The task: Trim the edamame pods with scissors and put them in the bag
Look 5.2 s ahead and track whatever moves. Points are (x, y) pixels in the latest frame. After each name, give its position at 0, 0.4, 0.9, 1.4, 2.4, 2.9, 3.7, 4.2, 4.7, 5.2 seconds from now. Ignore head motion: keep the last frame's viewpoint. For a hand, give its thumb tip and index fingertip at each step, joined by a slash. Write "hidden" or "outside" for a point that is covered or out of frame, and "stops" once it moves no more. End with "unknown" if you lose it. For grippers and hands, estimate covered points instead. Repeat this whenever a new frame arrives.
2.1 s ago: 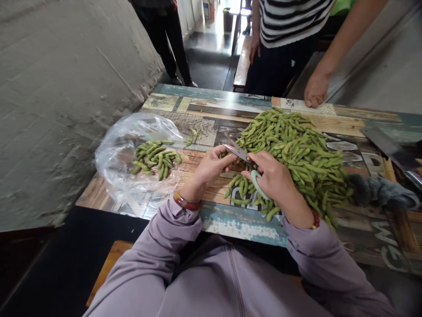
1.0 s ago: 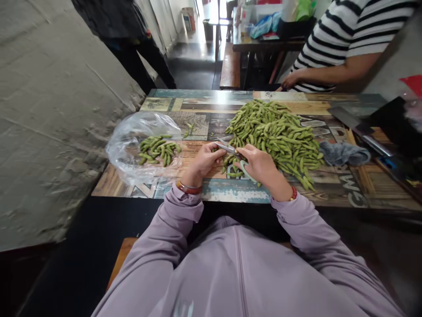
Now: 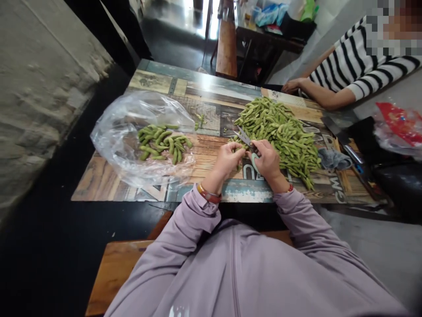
scissors with mint green handles: (251, 146) (255, 145) (256, 168) (253, 171) (276, 217) (255, 219) (254, 218) (256, 215) (256, 219) (262, 215)
green edamame pod: (237, 148) (234, 150) (241, 165) (239, 169) (244, 189) (239, 201) (242, 206) (242, 202) (170, 141) hidden
left hand: (246, 150)/(244, 151) (246, 151)/(242, 151) (252, 169)/(246, 168) (252, 171)/(248, 168) (251, 191)/(240, 186) (247, 200)/(237, 200) (254, 205)/(239, 206) (253, 200)/(240, 200) (186, 137)/(175, 142) (243, 161)/(242, 162)
right hand: (249, 153)/(249, 144) (253, 151)/(255, 137) (253, 178)/(253, 164) (249, 178)/(250, 164) (264, 218)/(262, 203) (246, 227)/(243, 214) (243, 225)/(241, 214) (248, 219)/(242, 212) (248, 221)/(241, 214) (255, 215)/(247, 209)

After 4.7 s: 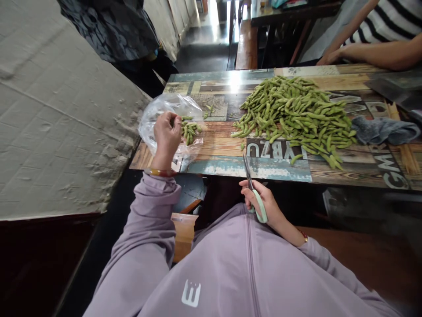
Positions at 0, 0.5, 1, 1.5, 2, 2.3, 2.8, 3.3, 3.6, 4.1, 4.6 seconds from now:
scissors with mint green handles: (253, 190) (260, 187) (262, 186) (262, 185) (260, 186) (259, 186) (254, 187) (254, 187) (254, 185) (255, 181) (256, 184)
green edamame pod: hidden hidden (240, 131) (239, 158) (236, 164) (236, 165) (235, 172) (240, 169) (241, 169) (242, 167) (238, 159)
left hand: (186, 118)/(180, 123) (242, 138)/(243, 140) (242, 138)/(242, 140) (243, 156)/(246, 154) (241, 161)/(238, 160) (243, 167)/(241, 158) (243, 168)/(241, 166) (248, 170)/(241, 170) (250, 168)/(242, 168) (250, 163)/(242, 164) (238, 157)/(230, 159)
right hand: (242, 190)/(241, 187) (250, 185)/(246, 182) (252, 184)/(249, 182) (250, 185)/(247, 181) (247, 186)/(246, 181) (247, 188)/(246, 179) (242, 192)/(242, 181) (243, 191)/(241, 180) (242, 187)/(242, 180) (244, 182)/(243, 177) (243, 187)/(244, 177)

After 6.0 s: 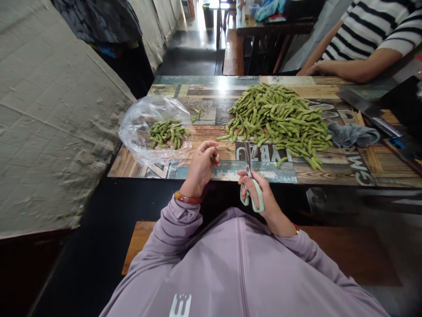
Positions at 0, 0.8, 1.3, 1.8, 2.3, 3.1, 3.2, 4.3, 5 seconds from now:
green edamame pod: (231, 149) (228, 153) (231, 159) (227, 162) (223, 160) (227, 164) (227, 164) hidden hidden
left hand: (219, 148)/(217, 147) (234, 154)/(231, 156) (242, 159)/(235, 165) (240, 166)/(236, 169) (235, 161)/(229, 162) (240, 164)/(232, 167) (240, 165)/(232, 167) (221, 130)/(220, 135) (223, 142)/(223, 141)
right hand: (243, 177)/(239, 174) (242, 178)/(238, 174) (235, 189)/(235, 178) (236, 188)/(235, 180) (237, 185)/(237, 178) (234, 189)/(235, 181) (233, 189)/(235, 180) (246, 175)/(241, 172) (244, 176)/(240, 173)

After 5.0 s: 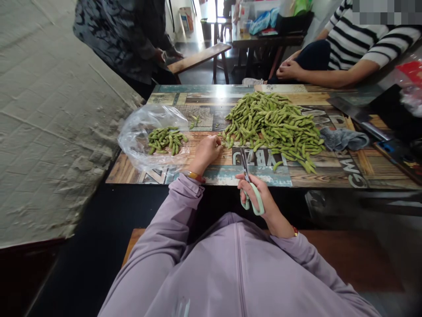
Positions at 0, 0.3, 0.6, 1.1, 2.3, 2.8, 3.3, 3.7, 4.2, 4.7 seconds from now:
scissors with mint green handles: (249, 183) (249, 182) (248, 184) (246, 187) (241, 193) (242, 192) (243, 193) (246, 190) (241, 193) (242, 192)
green edamame pod: (222, 144) (219, 151) (221, 162) (222, 169) (229, 179) (229, 180) (231, 177) (221, 173) stops
left hand: (220, 147)/(221, 147) (224, 153)/(220, 154) (224, 160)/(224, 158) (227, 171)/(221, 172) (236, 177)/(228, 181) (238, 179)/(230, 183) (239, 178)/(230, 182) (233, 173)/(225, 174) (226, 167)/(218, 171) (230, 171)/(221, 175)
right hand: (240, 180)/(237, 178) (240, 180)/(237, 178) (239, 181)/(236, 179) (235, 187)/(235, 181) (230, 199)/(229, 186) (231, 200)/(230, 187) (232, 197)/(231, 188) (234, 193)/(234, 185) (230, 197)/(230, 187) (229, 196)/(230, 186)

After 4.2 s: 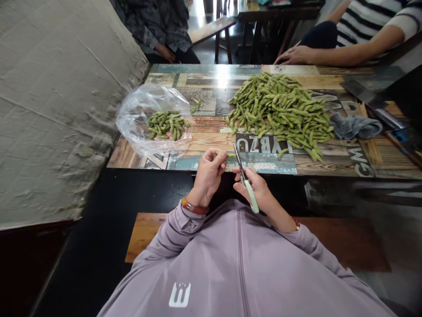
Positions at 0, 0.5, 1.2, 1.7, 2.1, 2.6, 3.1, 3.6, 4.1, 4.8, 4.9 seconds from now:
scissors with mint green handles: (245, 179) (245, 178) (252, 174) (251, 173) (250, 172) (250, 174) (248, 173) (339, 175) (315, 148) (253, 133) (262, 135)
green edamame pod: (222, 159) (225, 160) (212, 155) (202, 147) (194, 140) (183, 132) hidden hidden hidden hidden hidden
bunch of edamame pods: hidden hidden hidden hidden hidden hidden hidden (310, 141) (300, 141) (230, 124) (230, 124)
left hand: (231, 152)/(221, 157) (234, 156)/(224, 161) (215, 145)/(211, 149) (227, 156)/(228, 155) (228, 154)/(226, 154) (187, 121)/(181, 130) (192, 124)/(194, 125) (241, 142)/(240, 142) (243, 149)/(243, 138) (220, 144)/(222, 135) (218, 142)/(220, 135)
right hand: (233, 183)/(233, 173) (232, 182)/(233, 172) (240, 173)/(239, 169) (240, 171)/(238, 168) (240, 171)/(238, 168) (240, 173)/(238, 168) (239, 170)/(237, 166) (325, 172)/(336, 156) (308, 150)/(316, 137) (249, 139)/(252, 125) (254, 140)/(258, 126)

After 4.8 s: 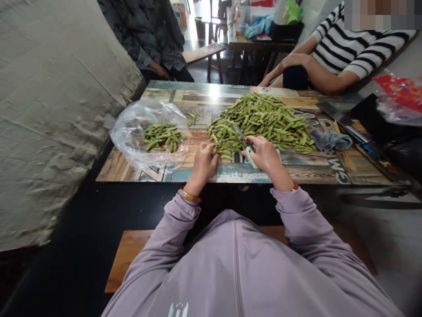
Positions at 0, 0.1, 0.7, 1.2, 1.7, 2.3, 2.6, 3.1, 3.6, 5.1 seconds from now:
scissors with mint green handles: (247, 145) (255, 147) (251, 166) (249, 172) (249, 184) (234, 190) (233, 189) (232, 188) (232, 190) (241, 178)
green edamame pod: (225, 157) (225, 157) (227, 157) (223, 161) (219, 164) (220, 171) (221, 173) (218, 173) (205, 168) (200, 165)
left hand: (216, 155)/(218, 147) (215, 154)/(217, 147) (226, 160)/(227, 162) (224, 164)/(226, 165) (224, 166)/(223, 163) (227, 172)/(221, 176) (227, 172)/(221, 178) (225, 171)/(220, 175) (212, 168)/(206, 170) (206, 156)/(204, 157)
right hand: (243, 151)/(245, 138) (248, 152)/(251, 139) (247, 166)/(242, 160) (244, 175)/(239, 167) (241, 191)/(237, 179) (223, 198)/(222, 183) (222, 196)/(222, 185) (222, 191)/(219, 185) (220, 194)/(220, 183) (237, 175)/(230, 172)

